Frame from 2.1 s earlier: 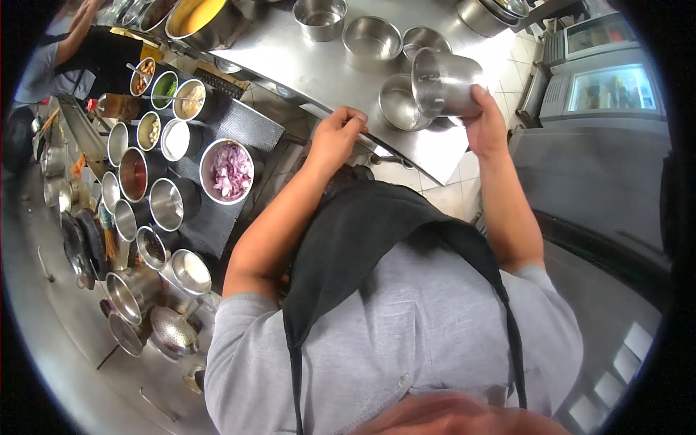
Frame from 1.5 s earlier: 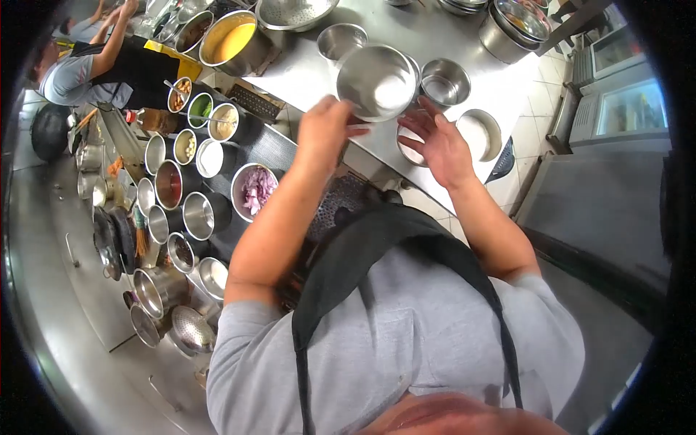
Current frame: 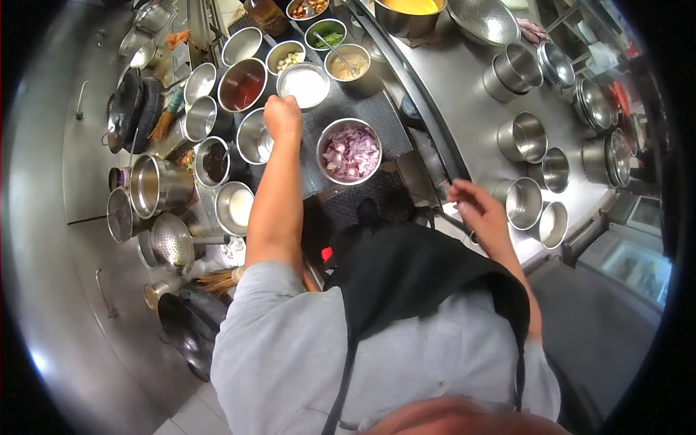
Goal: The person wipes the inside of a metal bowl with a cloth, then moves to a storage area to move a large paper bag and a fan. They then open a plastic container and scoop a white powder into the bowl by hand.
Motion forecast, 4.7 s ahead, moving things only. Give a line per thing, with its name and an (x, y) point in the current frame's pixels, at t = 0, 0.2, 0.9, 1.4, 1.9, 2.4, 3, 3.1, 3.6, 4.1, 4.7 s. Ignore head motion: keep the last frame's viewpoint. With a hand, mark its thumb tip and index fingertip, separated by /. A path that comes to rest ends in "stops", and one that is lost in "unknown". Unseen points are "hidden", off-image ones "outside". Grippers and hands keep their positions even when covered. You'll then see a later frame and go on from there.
steel canister for white powder: (303, 87) (340, 91) (529, 190) (570, 170) (560, 160) (553, 150) (557, 139) (557, 138) (558, 150) (535, 56) (524, 63)
left hand: (286, 97)/(282, 103) (309, 99)/(306, 109) (511, 164)/(496, 166) (517, 132)/(509, 133) (516, 138)/(511, 144) (508, 141)/(505, 145) (502, 142)/(495, 143) (498, 140)/(491, 142) (551, 170)/(549, 154) (536, 72)/(533, 61) (408, 206)/(406, 192)
right hand: (460, 204)/(455, 181) (499, 129)/(487, 113) (557, 185)/(535, 165) (592, 182)/(578, 160) (581, 159)/(573, 144) (563, 145)/(570, 128) (565, 138)/(580, 113) (564, 138)/(582, 112) (584, 172)/(571, 148) (583, 189)/(582, 169) (494, 380)/(505, 359)

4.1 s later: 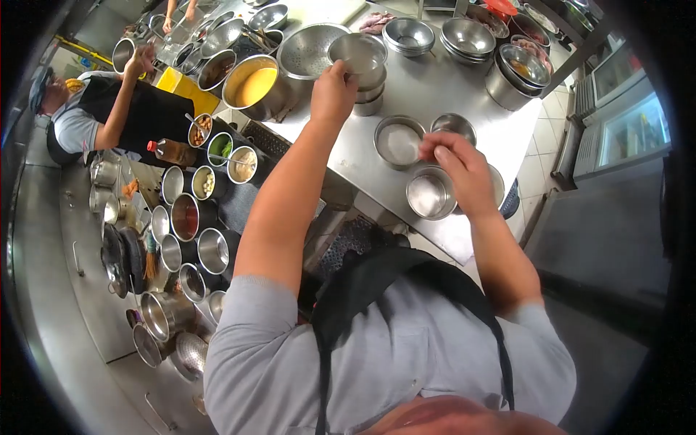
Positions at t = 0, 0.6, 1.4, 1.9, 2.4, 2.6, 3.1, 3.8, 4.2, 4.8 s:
steel canister for beige powder: (245, 164) (245, 164) (254, 165) (248, 197) (317, 248) (329, 231) (369, 183) (365, 190) (461, 176) (489, 128)
metal spoon: (229, 160) (229, 160) (229, 160) (214, 202) (309, 244) (310, 208) (425, 172) (406, 131) stops
left hand: (356, 76)/(349, 68) (316, 260)/(314, 249) (248, 329)/(255, 319) (231, 240)/(225, 224) (296, 247)/(296, 223) (312, 234)/(314, 209) (353, 188)/(352, 168) (359, 205)/(355, 178) (437, 146)/(444, 152) (447, 159)/(444, 153)
right hand: (440, 151)/(429, 131) (207, 369)/(194, 353) (262, 161)/(269, 165) (263, 190)/(276, 194) (280, 214)/(288, 201) (312, 215)/(323, 209) (441, 153)/(429, 160) (427, 133)/(428, 129) (499, 173)/(464, 155) (514, 123)/(498, 114)

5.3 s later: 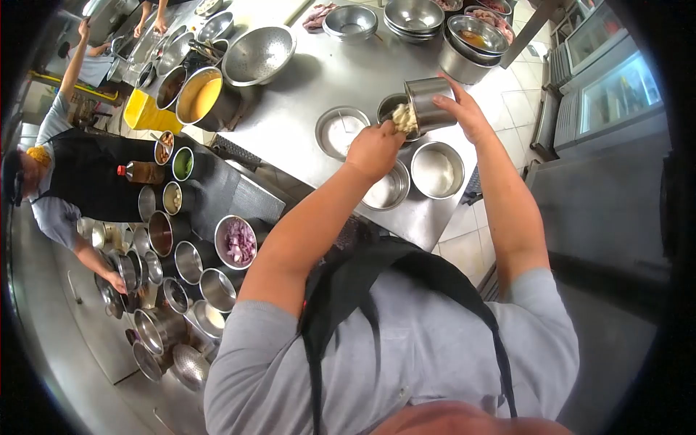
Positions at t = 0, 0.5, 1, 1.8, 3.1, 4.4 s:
steel canister for beige powder: (430, 104) (418, 103) (405, 104) (459, 135) (247, 8) hidden
left hand: (393, 143)/(394, 140) (396, 145)/(392, 142) (354, 220)/(353, 208) (328, 237)/(330, 227) (238, 8)/(242, 16) (346, 290)/(362, 268)
right hand: (436, 95)/(438, 71) (416, 95)/(430, 65) (398, 97)/(418, 69) (496, 140)/(466, 116) (501, 158)/(513, 139) (418, 271)/(400, 258)

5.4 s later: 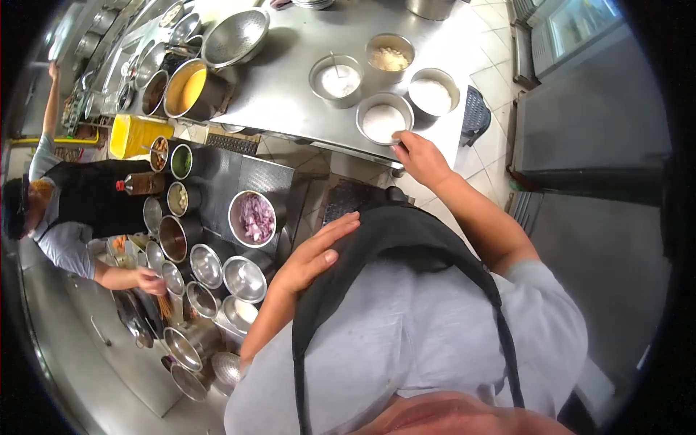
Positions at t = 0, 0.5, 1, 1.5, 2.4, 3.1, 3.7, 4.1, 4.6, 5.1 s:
steel bowl with white granules: (385, 119) (384, 118) (384, 118) (393, 119) (484, 176) (538, 188) (553, 150) (566, 99) (558, 60) (542, 20)
steel bowl with off-white powder: (433, 94) (433, 94) (433, 90) (436, 91) (502, 131) (544, 143) (560, 126) (561, 70) (560, 46) (544, 15)
left hand: (338, 255)/(358, 223) (322, 233)/(336, 223) (327, 218)/(332, 213) (325, 220)/(330, 214) (438, 244)/(442, 228) (492, 270)/(494, 259) (647, 219)/(647, 211) (633, 101)/(623, 95) (556, 69)/(549, 64) (559, 7)/(556, 12)
right hand: (397, 145)/(398, 135) (432, 157)/(427, 149) (420, 105)/(424, 101) (419, 105)/(422, 106) (497, 155)/(506, 151) (550, 167)/(554, 163) (566, 144)/(570, 143) (570, 84)/(572, 82) (564, 51)/(566, 51) (546, 13)/(548, 14)

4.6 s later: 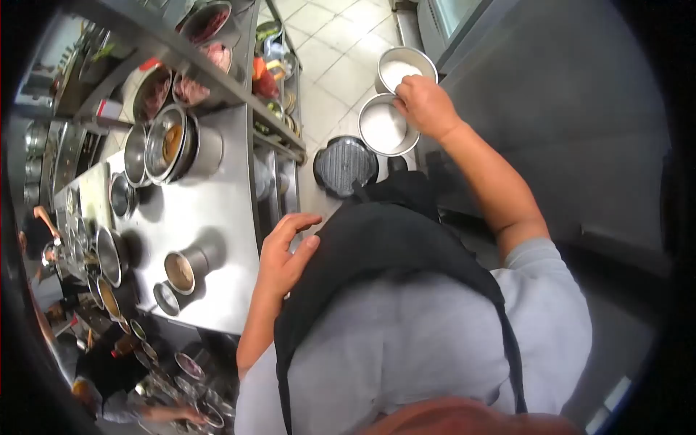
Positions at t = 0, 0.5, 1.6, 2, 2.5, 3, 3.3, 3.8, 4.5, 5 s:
steel bowl with white granules: (388, 125) (386, 18) outside outside outside (128, 3) (100, 41) (76, 81) (51, 143) (45, 169)
steel bowl with off-white powder: (406, 72) outside outside outside outside (114, 11) (89, 49) (71, 78) (46, 136) (41, 163)
left hand: (319, 237)/(318, 217) (363, 15)/(373, 20) outside outside (208, 10)/(208, 19) (151, 51)/(153, 59) (149, 72)/(153, 75) (81, 128)/(83, 134) (76, 166)/(79, 168) (51, 182)/(53, 184)
right hand: (399, 98)/(404, 95) (392, 5)/(395, 4) outside outside outside (122, 6)/(119, 6) (95, 43)/(93, 44) (73, 80)/(74, 78) (48, 139)/(48, 138) (42, 166)/(43, 164)

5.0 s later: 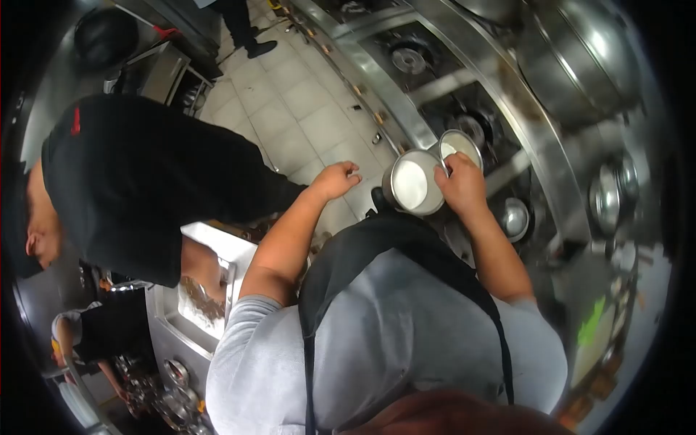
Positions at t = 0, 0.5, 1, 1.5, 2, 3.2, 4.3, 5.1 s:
steel bowl with white granules: (414, 183) (308, 35) (255, 5) (215, 3) (181, 11) (173, 8) outside outside
steel bowl with off-white powder: (458, 153) (327, 2) outside outside outside outside outside outside
left hand: (358, 174)/(354, 165) (273, 124)/(269, 125) (237, 62)/(237, 66) (216, 116)/(222, 117) (173, 63)/(172, 68) (156, 20)/(158, 19) (152, 0)/(157, 2) outside
right hand: (438, 166)/(447, 167) (319, 18)/(325, 16) outside outside (183, 3)/(187, 1) (176, 2)/outside outside outside

